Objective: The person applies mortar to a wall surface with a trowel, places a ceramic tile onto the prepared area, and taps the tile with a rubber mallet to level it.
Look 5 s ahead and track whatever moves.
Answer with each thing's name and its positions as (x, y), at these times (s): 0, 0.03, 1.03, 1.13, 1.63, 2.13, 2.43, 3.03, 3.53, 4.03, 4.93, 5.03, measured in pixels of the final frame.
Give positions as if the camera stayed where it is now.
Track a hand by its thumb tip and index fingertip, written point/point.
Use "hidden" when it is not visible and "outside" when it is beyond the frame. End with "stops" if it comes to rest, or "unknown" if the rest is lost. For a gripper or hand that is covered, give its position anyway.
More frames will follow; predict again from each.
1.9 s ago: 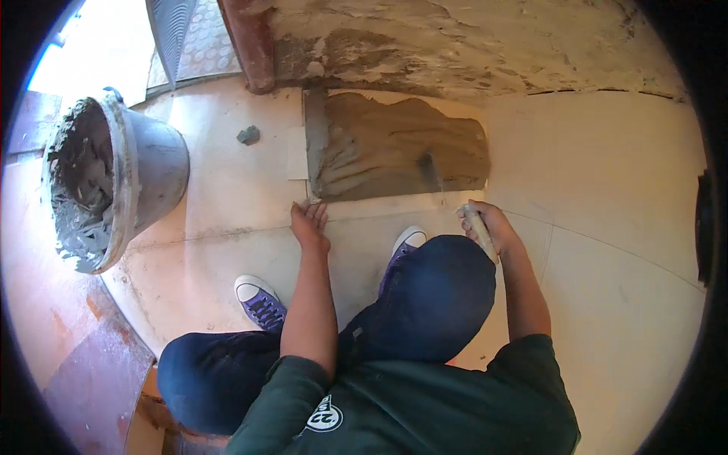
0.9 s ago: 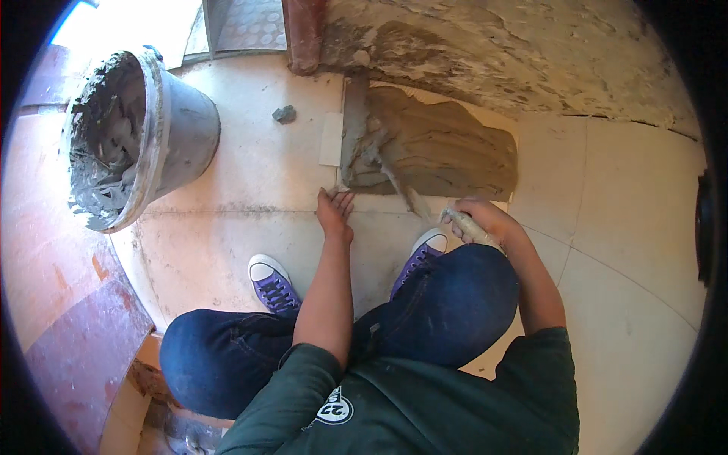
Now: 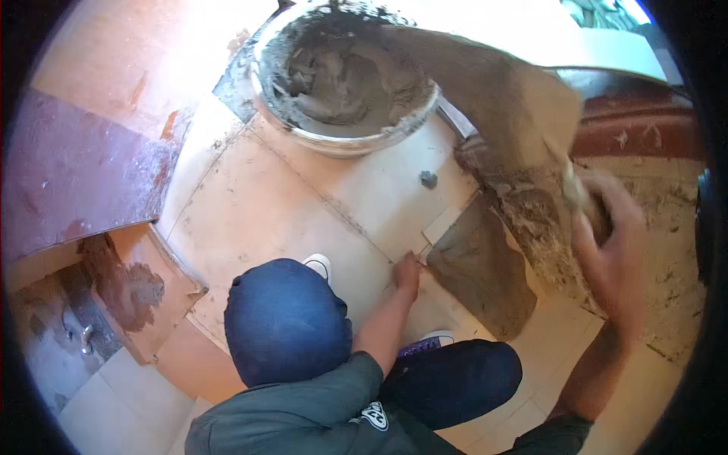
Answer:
metal trowel with wooden handle: (518, 114) (501, 90) (364, 82) (353, 83) (343, 25) (360, 57) (353, 81) (371, 85) (543, 237) (538, 332) (490, 331) (486, 321)
left hand: (410, 253)/(420, 260) (410, 252)/(421, 261) (420, 256)/(425, 264) (420, 256)/(426, 264) (420, 259)/(425, 264) (421, 260)/(427, 265) (418, 257)/(424, 263) (416, 255)/(420, 260) (402, 251)/(410, 257) (399, 248)/(406, 254) stops
right hand: (582, 229)/(582, 199) (581, 194)/(579, 163) (395, 55)/(394, 46) (396, 44)/(395, 35) (395, 9)/(392, 4) (402, 46)/(404, 50) (407, 71)/(411, 66) (436, 88)/(448, 85) (557, 301)/(566, 284) (527, 361)/(538, 357) (503, 350)/(489, 353) (498, 343)/(484, 347)

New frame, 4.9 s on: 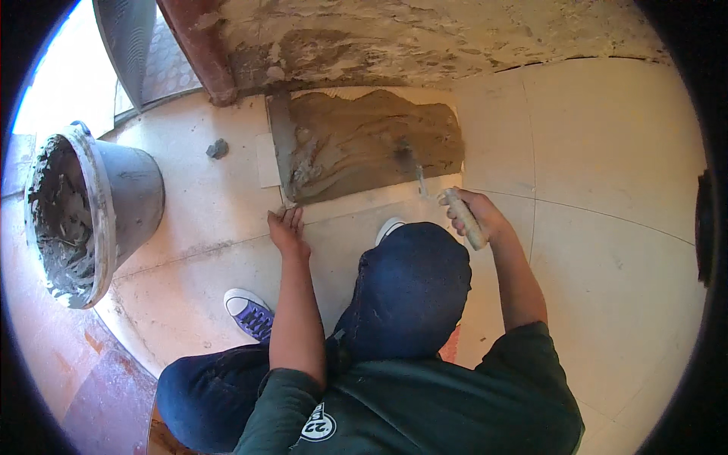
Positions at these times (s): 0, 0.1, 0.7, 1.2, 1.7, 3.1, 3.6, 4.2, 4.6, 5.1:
metal trowel with wooden handle: (423, 184) (405, 183) (400, 184) (373, 186) (369, 172) (19, 236) (37, 248) (64, 234) (57, 215) (57, 215)
left hand: (269, 212)/(285, 205) (269, 211)/(285, 204) (269, 212)/(286, 204) (268, 212)/(287, 204) (270, 212)/(287, 204) (294, 201)/(310, 193) (299, 198)/(316, 192) (301, 200)/(310, 196) (285, 206)/(295, 200) (273, 216)/(281, 210)
right hand: (456, 188)/(446, 203) (441, 190)/(431, 207) (432, 192)/(431, 205) (417, 191)/(412, 210) (415, 195)/(420, 180) unknown

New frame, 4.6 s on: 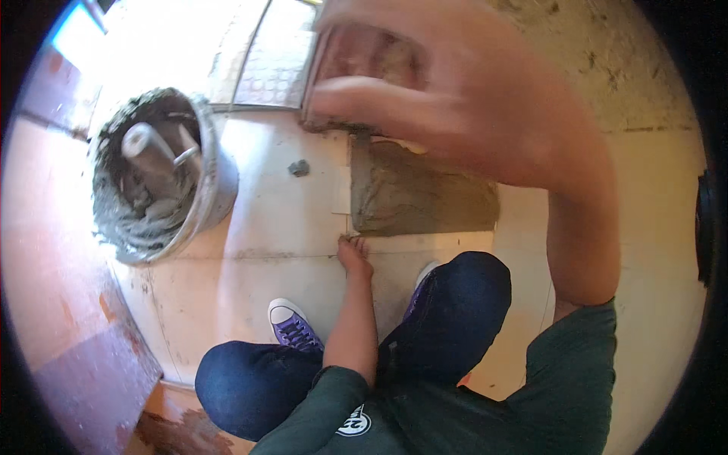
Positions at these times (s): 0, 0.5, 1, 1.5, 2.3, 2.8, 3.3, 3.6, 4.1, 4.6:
large rectangular ceramic tile: (423, 193) (423, 193) (423, 193) (422, 195) (451, 180) (463, 160) (460, 138) stops
left hand: (342, 235)/(350, 232) (328, 242)/(336, 238) (320, 239)/(329, 235) (322, 237)/(326, 235) (341, 205)/(344, 205) (348, 148)/(350, 149) (360, 101)/(343, 109) (352, 85)/(340, 97) (396, 111)/(358, 97) (396, 106)/(362, 93)
right hand: (366, 96)/(358, 46) (476, 241)/(469, 242) (466, 237)/(462, 235) (466, 237)/(462, 236) (505, 212)/(506, 211) (523, 178)/(522, 180) (527, 149)/(521, 148) (525, 138)/(520, 143) (504, 146)/(511, 150) (499, 145)/(509, 144)

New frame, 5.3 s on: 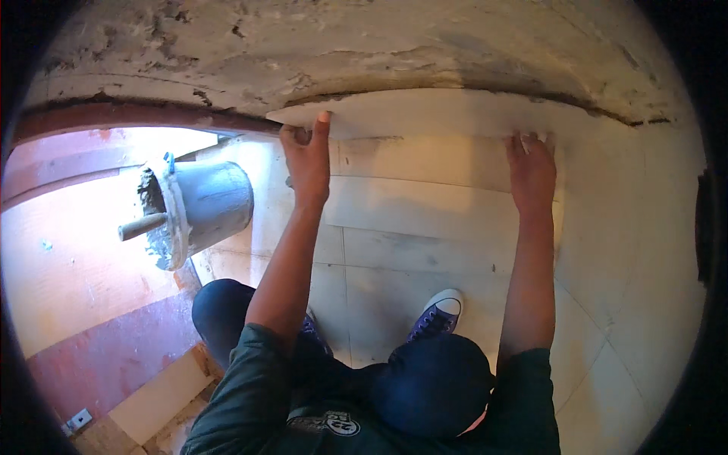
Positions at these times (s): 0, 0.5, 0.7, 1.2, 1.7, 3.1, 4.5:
left hand: (324, 115)/(301, 119) (341, 143)/(313, 140) (371, 191)/(370, 186) (305, 264)/(297, 254) (112, 294)/(121, 292) (98, 310)/(117, 303) (48, 242)/(55, 254)
right hand: (521, 141)/(534, 123) (526, 159)/(532, 145) (481, 199)/(478, 202) (360, 203)/(365, 199) (237, 198)/(250, 192) (135, 283)/(157, 273) (62, 174)/(73, 179)

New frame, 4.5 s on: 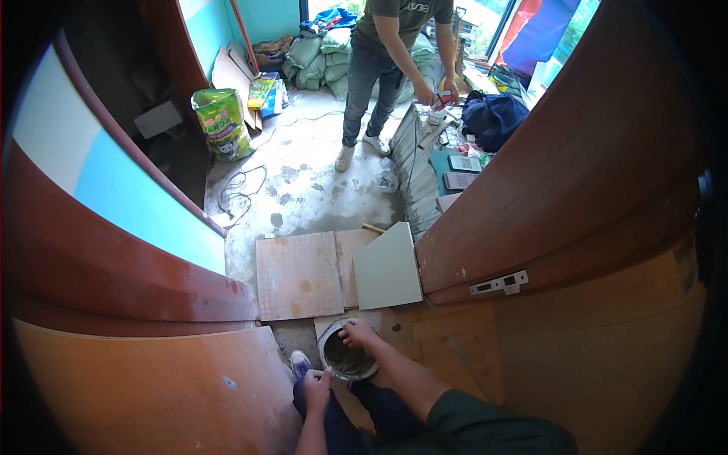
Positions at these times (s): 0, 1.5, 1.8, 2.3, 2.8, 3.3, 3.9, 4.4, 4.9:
black rubber mallet with wooden handle: (374, 229) (374, 229) (385, 236) (348, 199) (342, 201) (412, 342) (376, 444) (336, 450) outside
left hand: (328, 368)/(325, 377) (330, 213)/(328, 219) (337, 216)/(337, 220) (302, 219)/(307, 228) (289, 239)/(292, 246) (402, 116)/(394, 90) (395, 393)/(414, 402) (412, 401)/(417, 397) (509, 384)/(493, 382)
right hand: (340, 324)/(339, 328) (383, 234)/(379, 238) (393, 242)/(391, 247) (340, 214)/(341, 218) (329, 211)/(332, 212) (395, 355)/(401, 354) (367, 433)/(359, 430) (336, 443)/(333, 441) outside

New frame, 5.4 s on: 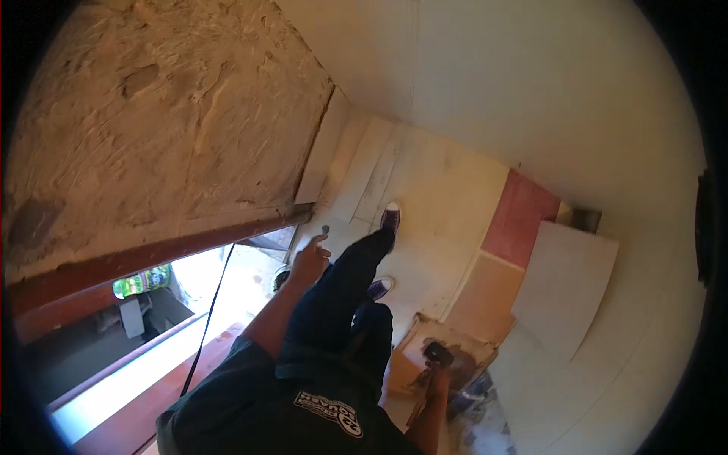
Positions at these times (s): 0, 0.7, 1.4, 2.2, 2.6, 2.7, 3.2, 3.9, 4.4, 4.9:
black rubber mallet with wooden handle: (436, 359) (445, 156) (395, 163) stops
narrow cream tile strip: (362, 168) (362, 168) (362, 168) (362, 168) (362, 168) (362, 168) (364, 170) (363, 170) (343, 170) (328, 170)
left hand: (323, 249)/(327, 246) (343, 230)/(348, 230) (357, 225)/(347, 228) (353, 212)/(342, 217) (344, 216)/(341, 223) (342, 217)/(339, 225) (343, 212)/(334, 222) (338, 211)/(338, 215) (322, 216)/(323, 216) (307, 217)/(308, 217)
right hand: (435, 361)/(430, 361) (450, 165)/(456, 167) (406, 160)/(402, 157) (396, 147)/(398, 146) (381, 139)/(386, 142) (380, 139)/(385, 143) (379, 139)/(387, 143) (384, 133)/(387, 136) (367, 131)/(367, 132) (354, 130)/(355, 130)

